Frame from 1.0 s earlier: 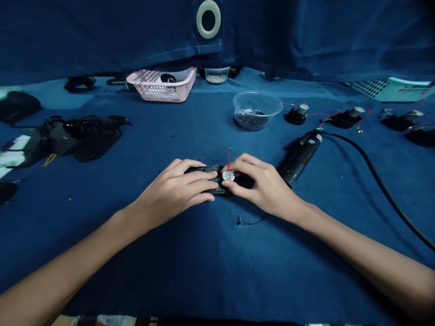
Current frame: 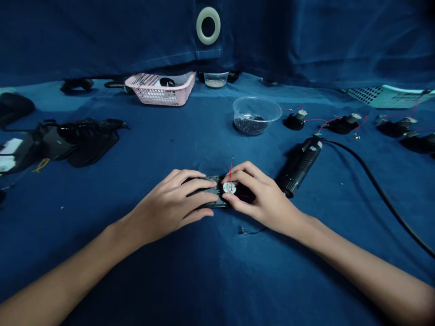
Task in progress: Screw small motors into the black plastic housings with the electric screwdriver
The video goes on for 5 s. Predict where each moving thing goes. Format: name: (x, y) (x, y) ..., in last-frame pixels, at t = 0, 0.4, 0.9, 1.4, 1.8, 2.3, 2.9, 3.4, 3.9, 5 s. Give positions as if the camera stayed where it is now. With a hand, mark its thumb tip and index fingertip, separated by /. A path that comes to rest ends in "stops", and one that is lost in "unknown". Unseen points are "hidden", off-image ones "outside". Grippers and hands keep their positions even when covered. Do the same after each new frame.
black oblong plastic housing: (207, 191) (204, 196) (204, 193) (210, 198) (210, 200) (208, 202) (198, 197) (205, 191) stops
small wired motor on black mount: (229, 188) (231, 197) (230, 192) (228, 192) stops
left hand: (210, 211)/(217, 198) (207, 215)/(219, 202) (207, 212)/(216, 200) (234, 217)/(221, 177) (228, 212)/(221, 183) (224, 216)/(219, 185) (206, 211)/(204, 163) (200, 216)/(213, 208) (201, 211)/(215, 209) (198, 204)/(211, 199)
right hand: (226, 197)/(224, 187) (229, 207)/(226, 189) (226, 210)/(223, 177) (227, 202)/(228, 189) (226, 202)/(228, 191) (225, 204)/(226, 194) (217, 220)/(213, 184) (219, 224)/(215, 184) (218, 224)/(215, 183) (220, 220)/(216, 183)

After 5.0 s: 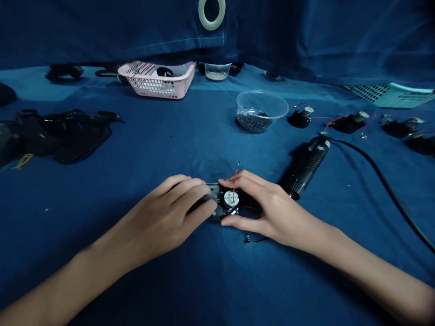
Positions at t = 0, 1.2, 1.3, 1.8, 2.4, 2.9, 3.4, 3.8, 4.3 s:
black oblong plastic housing: (209, 196) (209, 194) (208, 194) (208, 194) (209, 192) (208, 192) (201, 203) (202, 204) (196, 202)
left hand: (200, 208)/(213, 203) (202, 216)/(217, 210) (203, 216)/(219, 209) (202, 218)/(219, 213) (206, 221)/(224, 214) (207, 222)/(224, 213) (215, 226)/(212, 180) (213, 222)/(212, 183) (210, 216)/(206, 176)
right hand: (224, 226)/(219, 185) (225, 225)/(219, 187) (225, 226)/(219, 188) (225, 224)/(219, 183) (226, 225)/(220, 183) (223, 226)/(216, 185) (225, 227)/(215, 183) (234, 212)/(229, 198) (234, 211)/(227, 197)

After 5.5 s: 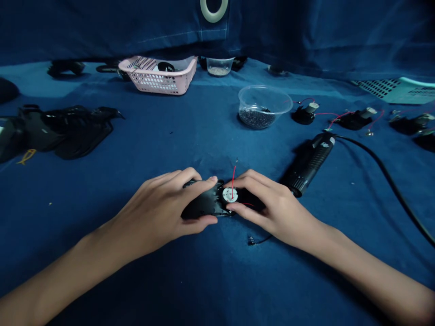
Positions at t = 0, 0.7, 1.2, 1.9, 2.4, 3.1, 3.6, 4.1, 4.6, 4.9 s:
black oblong plastic housing: (203, 203) (204, 204) (210, 206) (211, 205) (214, 196) (215, 194) (209, 197) stops
small wired motor on black mount: (230, 195) (230, 195) (229, 195) (229, 194) (229, 185) (230, 183) (232, 197) stops
left hand: (213, 216)/(216, 182) (210, 215)/(218, 182) (204, 211)/(221, 195) (200, 209)/(219, 193) (199, 205)/(217, 192) (205, 209)/(224, 199) (204, 220)/(224, 214) (204, 219)/(224, 213) (204, 219)/(222, 214) (201, 217)/(224, 213)
right hand: (232, 207)/(226, 191) (221, 225)/(213, 180) (220, 223)/(216, 180) (227, 228)/(215, 180) (231, 195)/(223, 184) (233, 191)/(226, 185) (225, 229)/(218, 182) (224, 229)/(219, 183) (229, 209)/(227, 194) (229, 210)/(228, 194)

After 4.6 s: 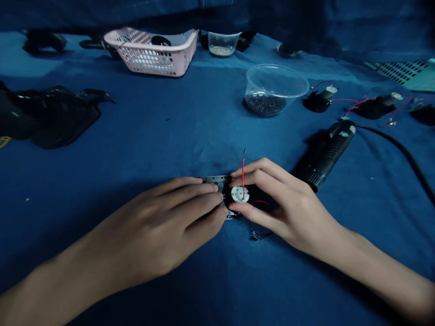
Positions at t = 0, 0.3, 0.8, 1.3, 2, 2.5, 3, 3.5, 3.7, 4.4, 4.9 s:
black oblong plastic housing: (209, 194) (210, 195) (209, 194) (209, 192) (208, 194) (211, 196) (213, 193) (214, 192) (214, 193) (208, 194) (221, 187)
small wired motor on black mount: (240, 194) (239, 194) (239, 194) (239, 195) (239, 194) (237, 194) (237, 194) (237, 195) (238, 195) (242, 196) (250, 190)
left hand: (208, 223)/(228, 214) (205, 222)/(230, 214) (203, 225)/(227, 214) (210, 222)/(228, 213) (201, 224)/(228, 210) (198, 219)/(227, 207) (196, 216)/(227, 207) (198, 217)/(232, 212) (202, 220)/(230, 213) (212, 117)/(224, 122) (264, 104)/(264, 105)
right hand: (236, 208)/(233, 190) (236, 209)/(235, 190) (231, 221)/(227, 172) (229, 228)/(220, 175) (228, 228)/(221, 178) (231, 222)/(220, 176) (236, 220)/(222, 177) (236, 218)/(226, 176) (228, 232)/(225, 172) (232, 229)/(228, 179) (242, 217)/(235, 165)

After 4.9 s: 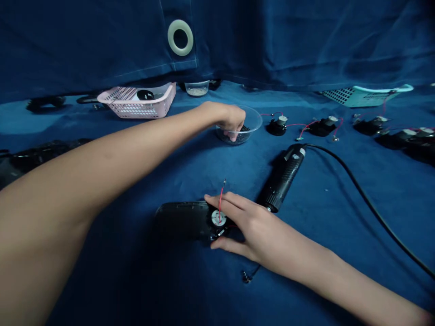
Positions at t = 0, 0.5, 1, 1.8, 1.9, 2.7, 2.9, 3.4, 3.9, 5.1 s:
black oblong plastic housing: (190, 221) (192, 230) (192, 230) (192, 230) (192, 230) (192, 230) (192, 230) (192, 230) (191, 239) (227, 228)
small wired motor on black mount: (218, 218) (218, 220) (218, 220) (218, 220) (218, 220) (218, 220) (218, 220) (218, 220) hidden (199, 228)
black electric screwdriver: (285, 177) (286, 177) (309, 160) (299, 177) (299, 177) (292, 180) (291, 178) (328, 158) (332, 159) (339, 158)
tiny black screw: hidden hidden hidden (232, 241) (231, 240) (224, 231) (217, 201) (255, 161) (252, 166) (246, 178)
left hand: (231, 136)/(232, 136) (241, 122)/(242, 123) (223, 176)/(224, 173) (224, 249)/(229, 260) (223, 249)/(226, 261) (218, 238)/(219, 246) (218, 239)/(214, 215) (216, 208)/(241, 219) (229, 226)/(226, 234) (211, 240)/(213, 215)
right hand: (212, 245)/(205, 197) (277, 169)/(303, 198) (315, 152)/(306, 164) (313, 166)/(298, 172) (311, 166)/(298, 174) (302, 169)/(287, 178) (300, 168)/(282, 175) (345, 147)/(318, 155) (347, 148)/(321, 154) (370, 141)/(332, 156)

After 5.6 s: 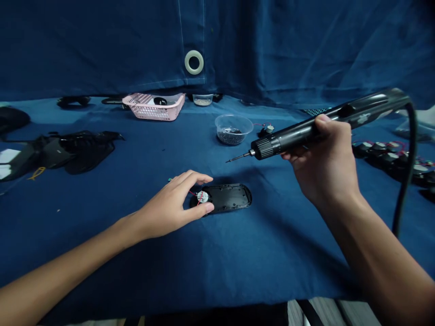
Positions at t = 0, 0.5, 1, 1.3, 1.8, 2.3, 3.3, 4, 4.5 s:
black oblong plastic housing: (222, 198) (220, 201) (226, 205) (225, 204) (226, 203) (222, 203) (221, 206) (223, 208) (223, 209)
black electric screwdriver: (319, 127) (381, 87) (311, 94) (274, 98) (265, 113) (248, 121) hidden (240, 118) (240, 125)
tiny black screw: (228, 161) (248, 148) (235, 174) (226, 192) hidden hidden hidden hidden hidden
left hand: (212, 204)/(212, 183) (215, 213)/(212, 185) (217, 217)/(219, 191) (221, 218)/(219, 189) (221, 218)/(219, 189) (220, 218)/(216, 190) (221, 218)/(216, 188) (221, 218)/(215, 193) (220, 218)/(214, 191)
right hand: (316, 122)/(314, 132) (404, 73)/(400, 77) unknown

